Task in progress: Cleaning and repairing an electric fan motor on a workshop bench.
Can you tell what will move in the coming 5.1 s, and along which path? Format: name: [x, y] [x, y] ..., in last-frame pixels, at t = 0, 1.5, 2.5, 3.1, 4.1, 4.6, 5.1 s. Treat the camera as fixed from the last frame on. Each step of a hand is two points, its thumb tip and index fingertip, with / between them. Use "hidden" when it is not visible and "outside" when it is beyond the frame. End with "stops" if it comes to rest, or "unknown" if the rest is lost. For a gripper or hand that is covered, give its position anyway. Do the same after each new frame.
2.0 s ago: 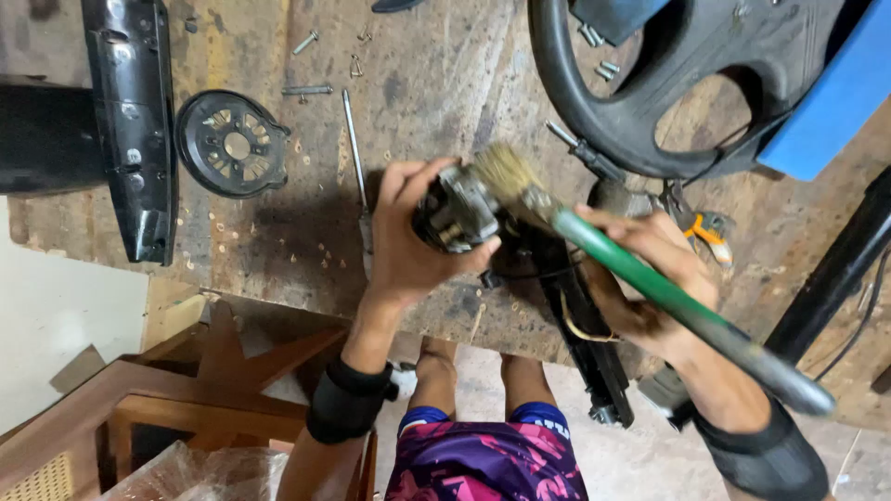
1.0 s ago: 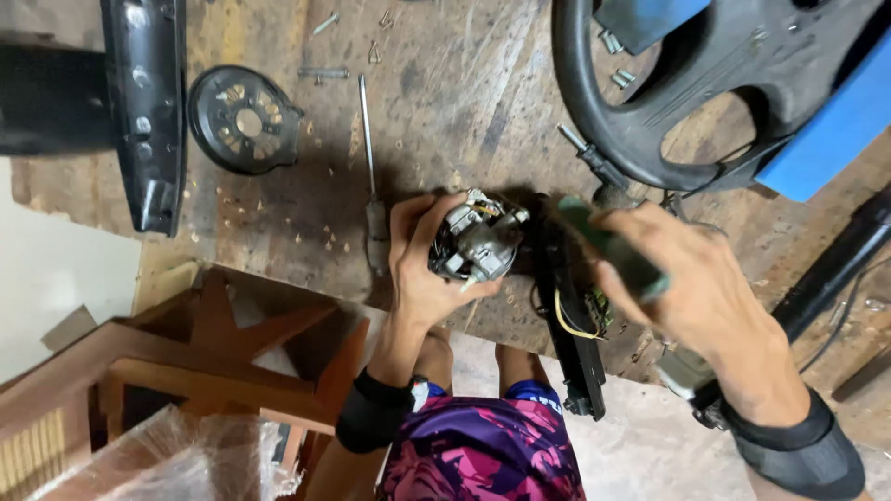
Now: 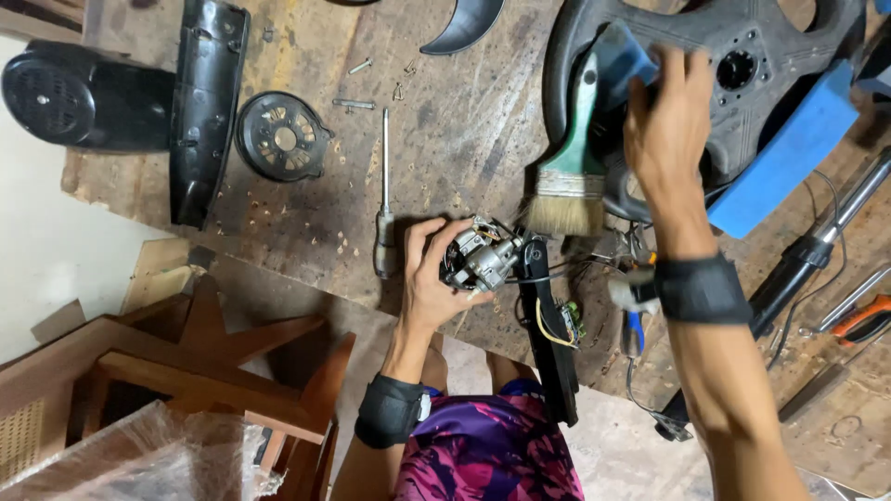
metal fan motor: [482, 256] [464, 269] [473, 270] [479, 272] [480, 251] [488, 251] [480, 253]
small blue sandpaper piece: [622, 58] [482, 290] [511, 281] [502, 288] [501, 266] [515, 276] [513, 261]
left hand: [488, 296]/[465, 226] [490, 293]/[471, 239] [489, 289]/[476, 240] [490, 299]/[479, 241] [500, 273]/[469, 219] [495, 264]/[470, 220] [492, 262]/[470, 222]
right hand: [640, 86]/[656, 55] [503, 286]/[470, 269] [506, 304]/[481, 285] [524, 300]/[504, 262] [494, 284]/[513, 249] [500, 280]/[512, 274] [492, 280]/[522, 241]

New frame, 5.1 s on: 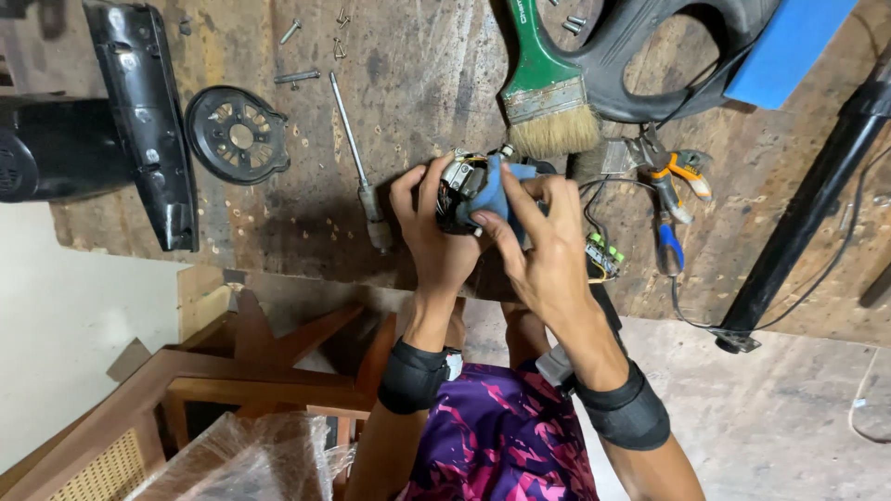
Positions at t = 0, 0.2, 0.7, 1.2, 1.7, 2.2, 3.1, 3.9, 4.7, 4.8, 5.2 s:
metal fan motor: [468, 192] [471, 190] [470, 192] [461, 191] [476, 219] [470, 208] [479, 209] [486, 225] [478, 223] stops
small blue sandpaper piece: [498, 191] [504, 190] [574, 179] [498, 168] [518, 200] [520, 200] [522, 207] [522, 216] [499, 196] [492, 197] [491, 198]
left hand: [484, 199]/[447, 160] [468, 195]/[447, 161] [503, 213]/[445, 159] [487, 213]/[443, 152] [506, 248]/[487, 176] [477, 235]/[490, 194] [472, 236]/[499, 191] [499, 243]/[489, 201] [487, 244]/[468, 186] stops
right hand: [482, 218]/[504, 165] [479, 220]/[502, 181] [574, 198]/[591, 184] [511, 196]/[511, 173] [542, 222]/[528, 186] [508, 251]/[501, 220] [525, 252]/[511, 228] [521, 233]/[508, 195] [512, 189]/[502, 175] [503, 214]/[488, 186] [504, 203]/[485, 186]

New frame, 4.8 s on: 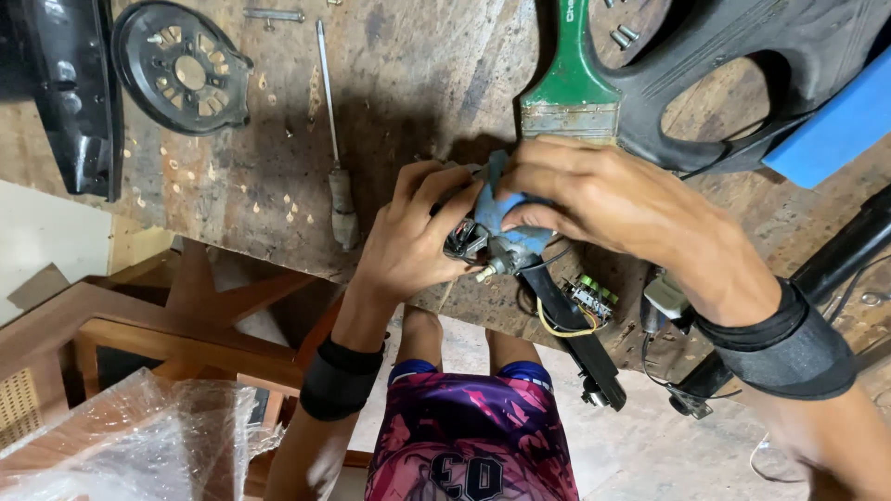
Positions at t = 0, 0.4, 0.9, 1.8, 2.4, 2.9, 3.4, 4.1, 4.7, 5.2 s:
metal fan motor: [480, 230] [476, 230] [476, 227] [498, 211] [503, 209] [512, 211] [491, 187] [491, 205] stops
small blue sandpaper piece: [507, 212] [505, 212] [509, 213] [541, 213] [559, 232] [592, 248] [590, 240] [538, 216] [556, 194] [572, 199]
left hand: [481, 253]/[479, 186] [479, 250]/[479, 185] [481, 249]/[476, 191] [495, 239]/[519, 181] [506, 242]/[524, 175] [505, 237]/[500, 168] [487, 227]/[475, 143] [502, 238]/[476, 154] [503, 238]/[483, 167] [511, 232]/[485, 162]
right hand: [514, 234]/[504, 197] [519, 223]/[501, 197] [518, 229]/[513, 199] [545, 230]/[539, 200] [559, 255]/[555, 233] [610, 231]/[610, 221] [598, 223]/[606, 211] [538, 218]/[537, 168] [571, 226]/[539, 191] [580, 217]/[569, 183]

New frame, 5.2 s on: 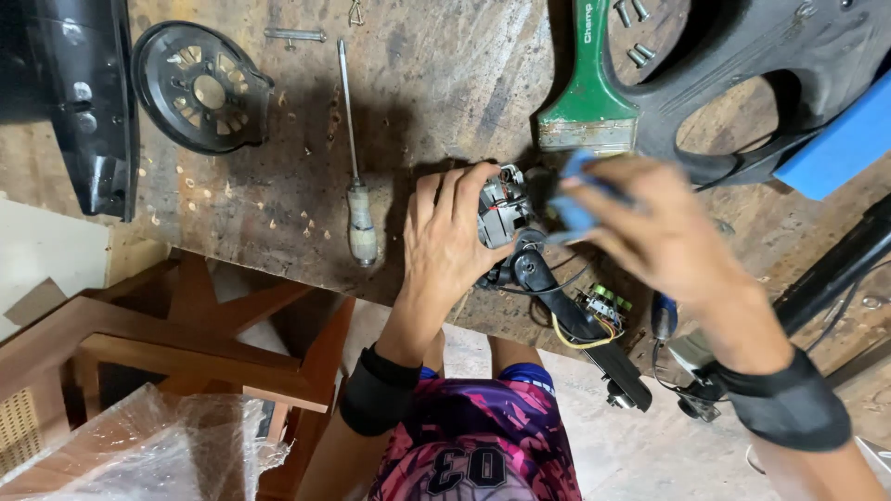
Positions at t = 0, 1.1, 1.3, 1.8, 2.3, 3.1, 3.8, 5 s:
metal fan motor: [503, 206] [500, 189] [480, 198] [456, 196] [496, 168] [492, 172] [541, 161] [495, 150]
small blue sandpaper piece: [576, 199] [642, 245] [635, 330] [674, 384] [704, 399] [636, 344] [726, 259] [305, 136]
long screwdriver with pale handle: [354, 157] [354, 157] [354, 157] [354, 157] [354, 157] [354, 157] [354, 157] [409, 107]
left hand: [516, 234]/[491, 167] [510, 229]/[481, 153] [498, 248]/[452, 166] [465, 256]/[406, 178] [429, 224]/[429, 206] [438, 230]/[433, 214] [510, 230]/[494, 214] [335, 185]/[318, 175]
right hand: [585, 217]/[574, 183] [640, 270]/[649, 230] [640, 333]/[653, 298] [681, 391]/[702, 350] [710, 407]/[727, 369] [628, 354]/[637, 315] [721, 269]/[736, 259] [405, 206]/[426, 187]

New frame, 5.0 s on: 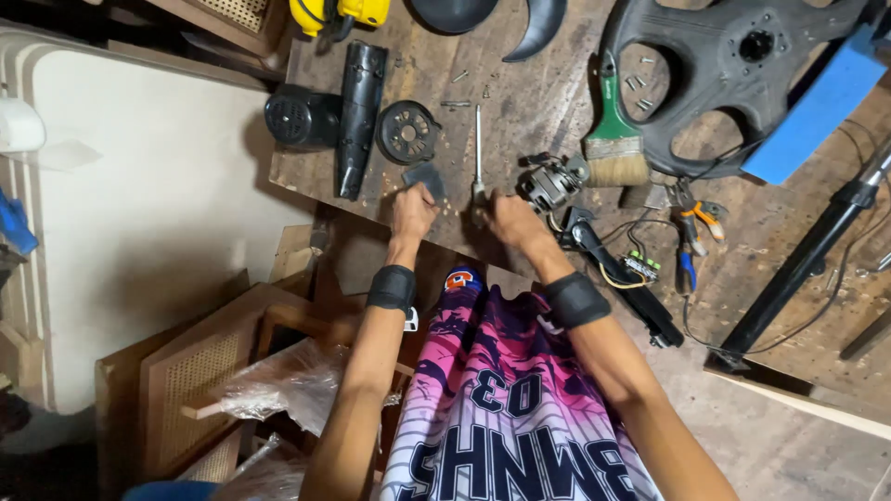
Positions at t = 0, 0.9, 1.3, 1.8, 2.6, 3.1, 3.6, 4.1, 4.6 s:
metal fan motor: [553, 184] [553, 184] [553, 184] [553, 184] [553, 184] [553, 184] [553, 184] [528, 171] [526, 168]
small blue sandpaper piece: [423, 180] [412, 186] stops
long screwdriver with pale handle: [479, 167] [495, 193] [514, 197] [527, 162] [540, 159] [569, 149] [629, 137] [640, 156] [628, 190]
small screw: hidden hidden [463, 145] [456, 114] [460, 116] [479, 101] [540, 86] [557, 111] [552, 157]
left hand: [436, 208]/[427, 202] [434, 179]/[432, 171] [455, 151]/[459, 143] [448, 114]/[454, 103] [455, 114]/[461, 106] [481, 113]/[482, 80] [498, 143]/[507, 117] [506, 129]/[501, 119] [527, 113]/[521, 105]
right hand: [479, 213]/[491, 205] [506, 225]/[514, 198] [542, 239]/[541, 203] [559, 201]/[549, 164] [568, 192]/[562, 153] [596, 181]/[610, 164] [660, 160]/[688, 150] [684, 175]/[701, 178] [668, 210]/[682, 211]

